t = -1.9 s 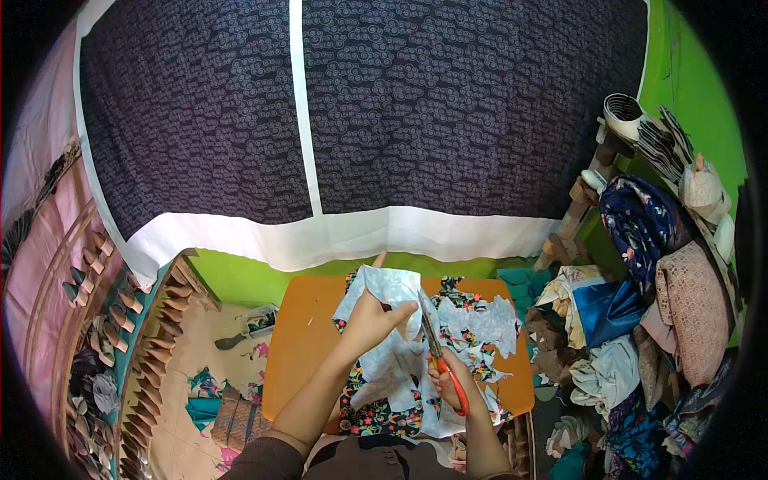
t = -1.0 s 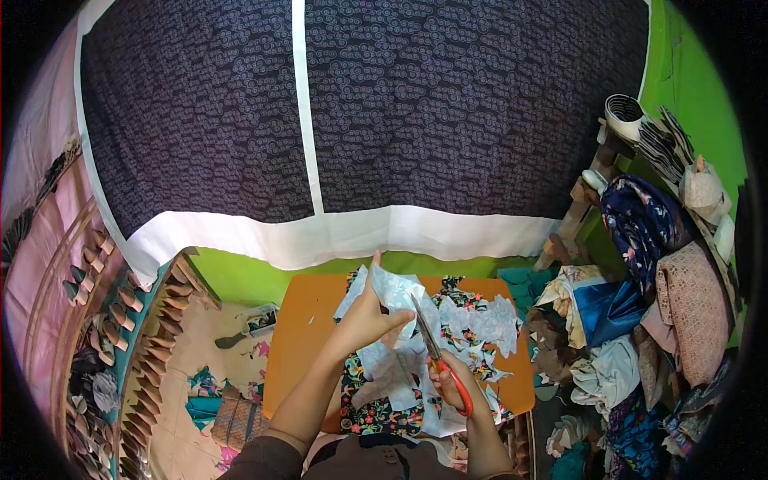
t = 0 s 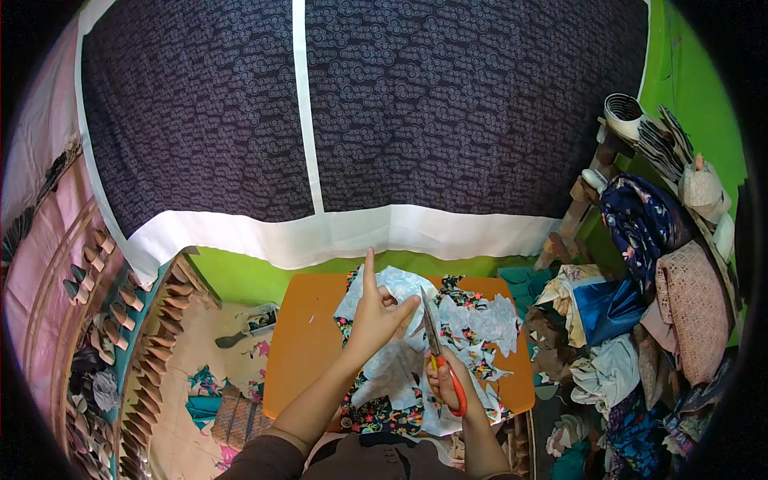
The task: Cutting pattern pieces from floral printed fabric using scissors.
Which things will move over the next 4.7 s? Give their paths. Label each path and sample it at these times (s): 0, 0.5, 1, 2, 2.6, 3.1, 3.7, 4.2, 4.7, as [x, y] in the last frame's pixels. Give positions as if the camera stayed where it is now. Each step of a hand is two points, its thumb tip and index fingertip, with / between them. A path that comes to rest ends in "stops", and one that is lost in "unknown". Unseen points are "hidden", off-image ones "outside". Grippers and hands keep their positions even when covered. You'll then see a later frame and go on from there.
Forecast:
left hand: [415, 300]/[367, 255] [415, 307]/[369, 257] [413, 313]/[377, 254] [413, 311]/[374, 253] [414, 307]/[372, 254] [415, 313]/[375, 254] [416, 306]/[375, 255] [414, 311]/[377, 255] [410, 318]/[380, 257]

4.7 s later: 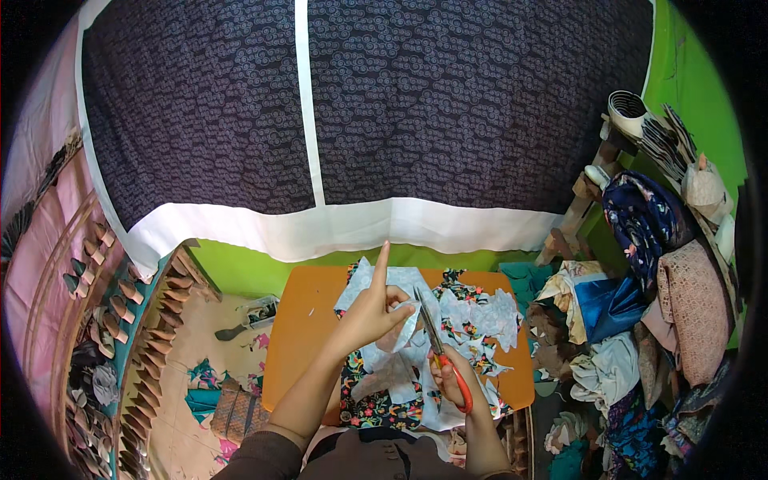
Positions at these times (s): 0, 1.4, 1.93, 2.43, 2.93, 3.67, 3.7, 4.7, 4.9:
scissors with red and yellow handles: [439, 350] [416, 363] [438, 328] [420, 324] [411, 353] [406, 368] stops
floral fabric with pale blue reverse side: [413, 334] [406, 323] [402, 325] [399, 324] [404, 324] [408, 328] stops
left hand: [412, 310]/[382, 248] [388, 327]/[379, 313] [409, 353]/[413, 354] [414, 358]/[413, 366] [378, 341]/[379, 345] [383, 322]/[369, 308] [384, 323]/[370, 308] [385, 324]/[368, 303] [382, 321]/[365, 301]
right hand: [445, 365]/[429, 360] [416, 338]/[409, 341] [417, 335]/[423, 323] [402, 341]/[413, 323] [403, 356]/[398, 357] [416, 377]/[393, 365] stops

